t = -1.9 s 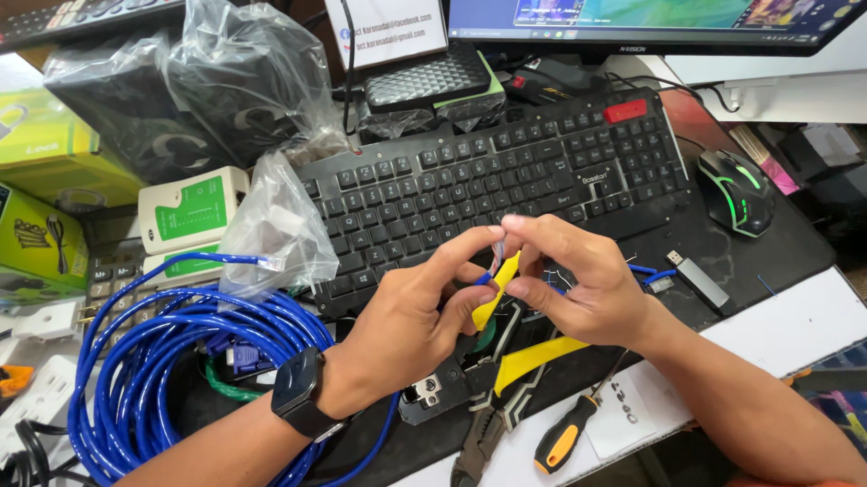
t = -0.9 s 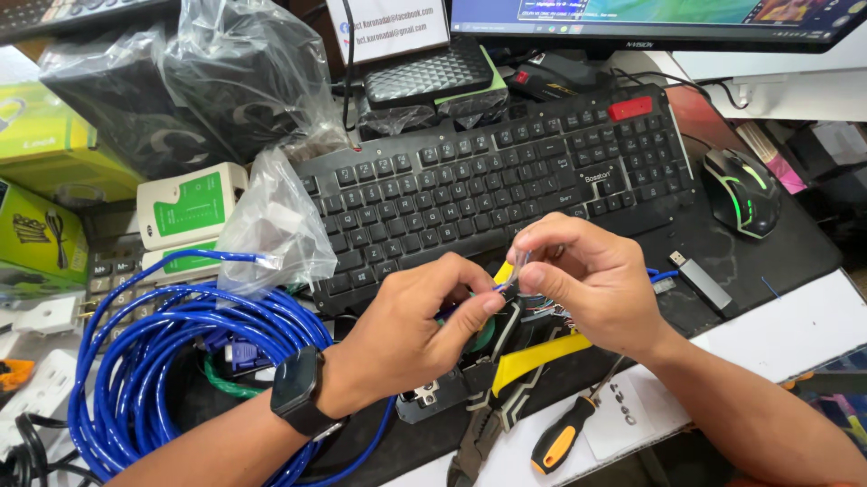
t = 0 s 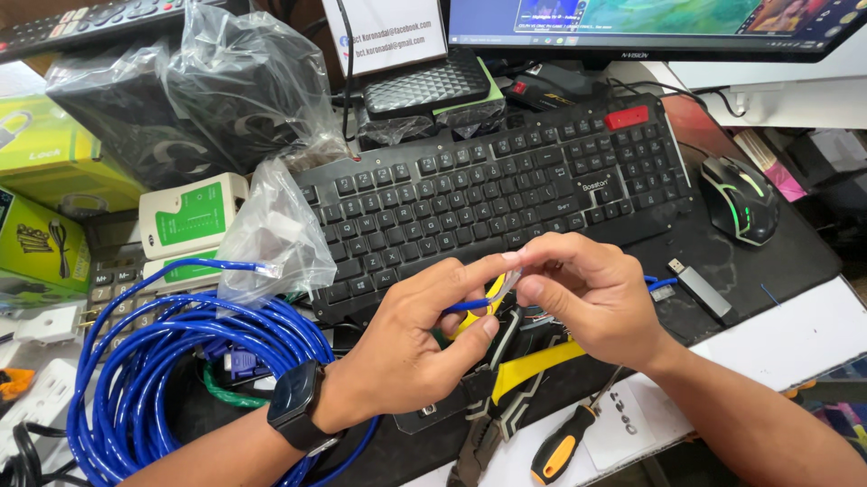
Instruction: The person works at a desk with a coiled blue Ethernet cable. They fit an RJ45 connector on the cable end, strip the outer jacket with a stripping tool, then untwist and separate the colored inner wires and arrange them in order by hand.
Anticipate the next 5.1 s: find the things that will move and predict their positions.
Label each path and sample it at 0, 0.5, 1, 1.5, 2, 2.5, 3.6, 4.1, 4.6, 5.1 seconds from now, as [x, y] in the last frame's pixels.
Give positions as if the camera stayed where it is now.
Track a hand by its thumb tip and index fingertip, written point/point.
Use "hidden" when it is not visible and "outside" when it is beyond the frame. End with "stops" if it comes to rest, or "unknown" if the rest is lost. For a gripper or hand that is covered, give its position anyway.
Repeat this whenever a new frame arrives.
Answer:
blue Ethernet cable (stripped end): [477, 304] [469, 292] [467, 286] [471, 305] [476, 311] [481, 307] [474, 290] [469, 289] [442, 254] [422, 271]
left hand: [485, 325]/[510, 258] [484, 308]/[472, 267] [471, 293]/[460, 284] [479, 308]/[468, 305] [478, 316]/[469, 311] [490, 312]/[473, 312] [468, 291]/[465, 295] [464, 290]/[455, 294] [442, 255]/[441, 254] [454, 265]/[426, 257]
right hand: [530, 287]/[521, 262] [526, 280]/[523, 271] [509, 297]/[511, 286] [513, 309]/[492, 281] [512, 307]/[490, 271] [515, 308]/[494, 283] [505, 294]/[514, 305] [500, 306]/[515, 307] [551, 407]/[501, 328] [557, 410]/[498, 336]

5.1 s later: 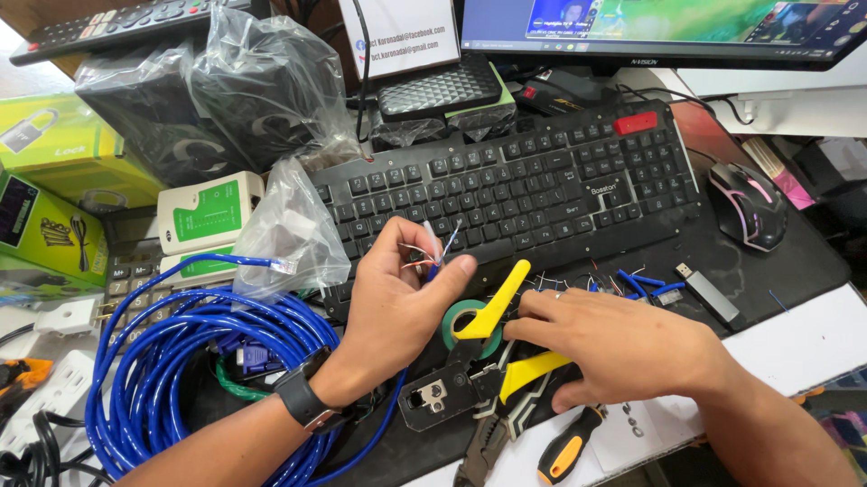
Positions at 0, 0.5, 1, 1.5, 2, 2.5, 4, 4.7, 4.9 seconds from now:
blue Ethernet cable (stripped end): [435, 269] [438, 264] [456, 268] [451, 270] [460, 258] hidden hidden [442, 277] [445, 254]
yellow-handled crimping tool: [481, 367] [481, 367] [481, 367] [481, 367] [506, 369] [492, 328] [491, 303] [558, 265] [528, 365]
left hand: [466, 264]/[439, 255] [468, 274]/[448, 230] [444, 255]/[469, 250] [439, 241]/[455, 255] [458, 263]/[454, 262] [496, 338]/[476, 309] [468, 337]/[478, 306] [460, 282]/[447, 259] [439, 257]/[444, 247]
right hand: [565, 409]/[507, 336] [553, 390]/[506, 327] [549, 398]/[499, 312] [549, 399]/[479, 300] [578, 401]/[526, 302] [529, 347]/[538, 243] [533, 342]/[540, 271] [628, 355]/[547, 260] [608, 398]/[539, 292]

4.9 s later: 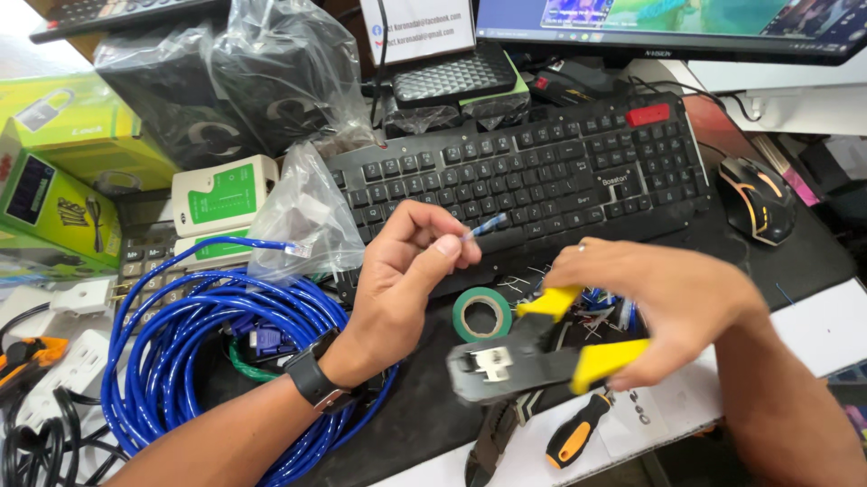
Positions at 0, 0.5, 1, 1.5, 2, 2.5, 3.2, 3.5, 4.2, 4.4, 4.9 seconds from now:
blue Ethernet cable (stripped end): [458, 241] [473, 252] [497, 287] [498, 275] [494, 272] [498, 277] [508, 292] [511, 293] [508, 286] stops
yellow-handled crimping tool: [539, 352] [504, 332] [510, 338] stops
left hand: [453, 244]/[457, 235] [482, 265]/[486, 245] [497, 283]/[504, 290] [494, 273]/[503, 280] [500, 278]/[505, 272] [502, 281]/[509, 281] [515, 300]/[524, 288] [517, 304]/[528, 289] [512, 297]/[522, 283] [511, 291]/[522, 279] [510, 288]/[519, 280]
right hand: [616, 386]/[549, 282] [532, 335]/[515, 265] [563, 268]/[538, 292] [538, 282]/[529, 291] [542, 265]/[532, 265] [545, 269]/[531, 263] [549, 285]/[546, 279] [547, 285]/[551, 282] [540, 281]/[540, 259] [547, 273]/[534, 268] [558, 284]/[535, 280]

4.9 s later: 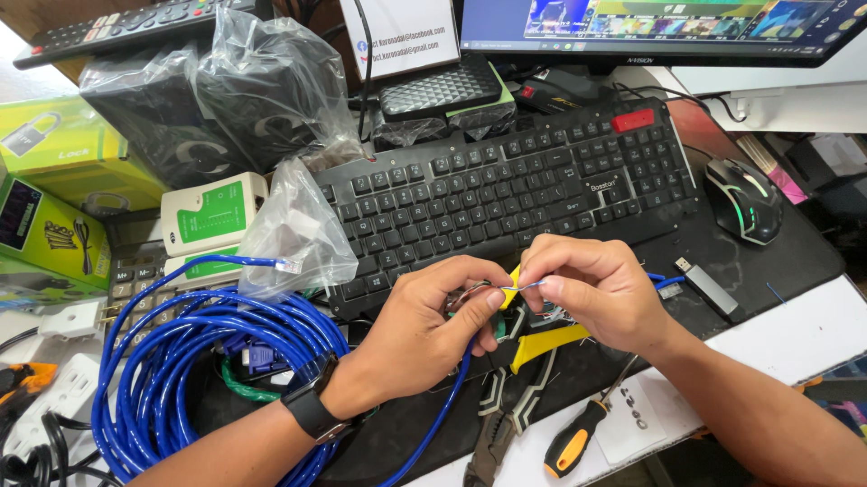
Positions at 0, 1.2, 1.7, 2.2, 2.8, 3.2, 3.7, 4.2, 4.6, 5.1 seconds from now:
blue Ethernet cable (stripped end): [497, 289] [495, 289] [500, 304] [494, 287] [492, 285] [496, 297] [498, 301] [493, 290] [488, 283] [479, 289]
left hand: [501, 296]/[510, 288] [498, 293]/[506, 287] [508, 309]/[518, 303] [495, 297]/[499, 287] [497, 290]/[499, 283] [505, 305]/[509, 301] [509, 309]/[514, 306] [501, 296]/[509, 293] [494, 285]/[497, 282] [484, 275]/[490, 277]
right hand: [549, 290]/[526, 287] [553, 296]/[530, 295] [555, 314]/[544, 317] [532, 291]/[522, 288] [532, 291]/[522, 281] [531, 287]/[531, 279] [533, 290]/[531, 293] [530, 289]/[523, 284] [521, 291]/[514, 288] [513, 298]/[509, 288]

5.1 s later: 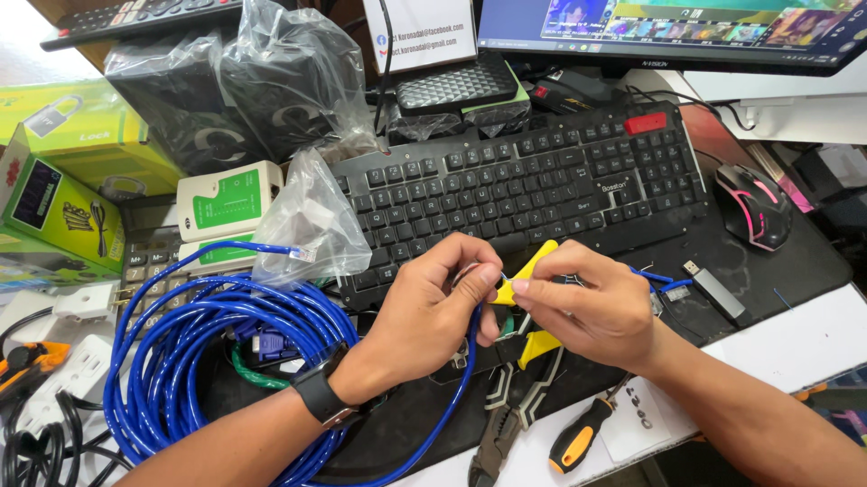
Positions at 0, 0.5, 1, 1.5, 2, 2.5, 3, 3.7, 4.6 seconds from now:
blue Ethernet cable (stripped end): [488, 287] [490, 285] [497, 283] [499, 282] [501, 282] [502, 285] [501, 289] [504, 293] [507, 296]
left hand: [494, 272]/[499, 275] [498, 280]/[503, 278] [503, 285]/[503, 282] [511, 291]/[517, 282] [510, 290]/[513, 284] [513, 294]/[519, 283] [514, 299]/[519, 286] [517, 305]/[510, 298] [523, 310]/[515, 300]
right hand: [521, 297]/[519, 286] [544, 289]/[539, 273] [534, 284]/[521, 287] [539, 282]/[528, 283] [537, 290]/[522, 289] [538, 298]/[527, 289] [529, 306]/[520, 301] [537, 295]/[520, 287] [532, 298]/[527, 294]

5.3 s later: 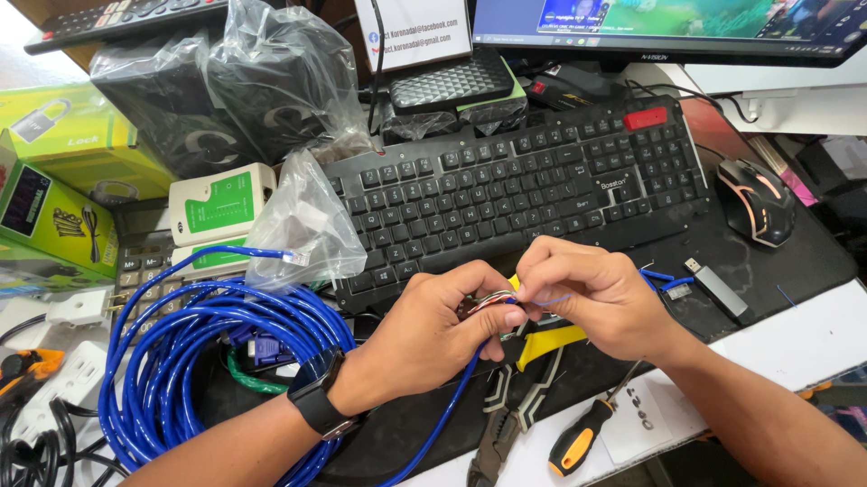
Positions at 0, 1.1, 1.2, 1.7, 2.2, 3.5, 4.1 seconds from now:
blue Ethernet cable (stripped end): [505, 303] [506, 293] [505, 293] [508, 310] [511, 286] [523, 289] [521, 293]
left hand: [519, 315]/[514, 307] [513, 306]/[510, 303] [514, 305]/[511, 304] [510, 320]/[521, 314] [506, 299]/[511, 269] [491, 284]/[495, 270] [515, 338]/[535, 318]
right hand: [537, 299]/[526, 301] [538, 291]/[524, 287] [537, 290]/[522, 286] [540, 290]/[538, 297] [536, 298]/[520, 284] [521, 306]/[516, 305] [522, 307]/[518, 309]

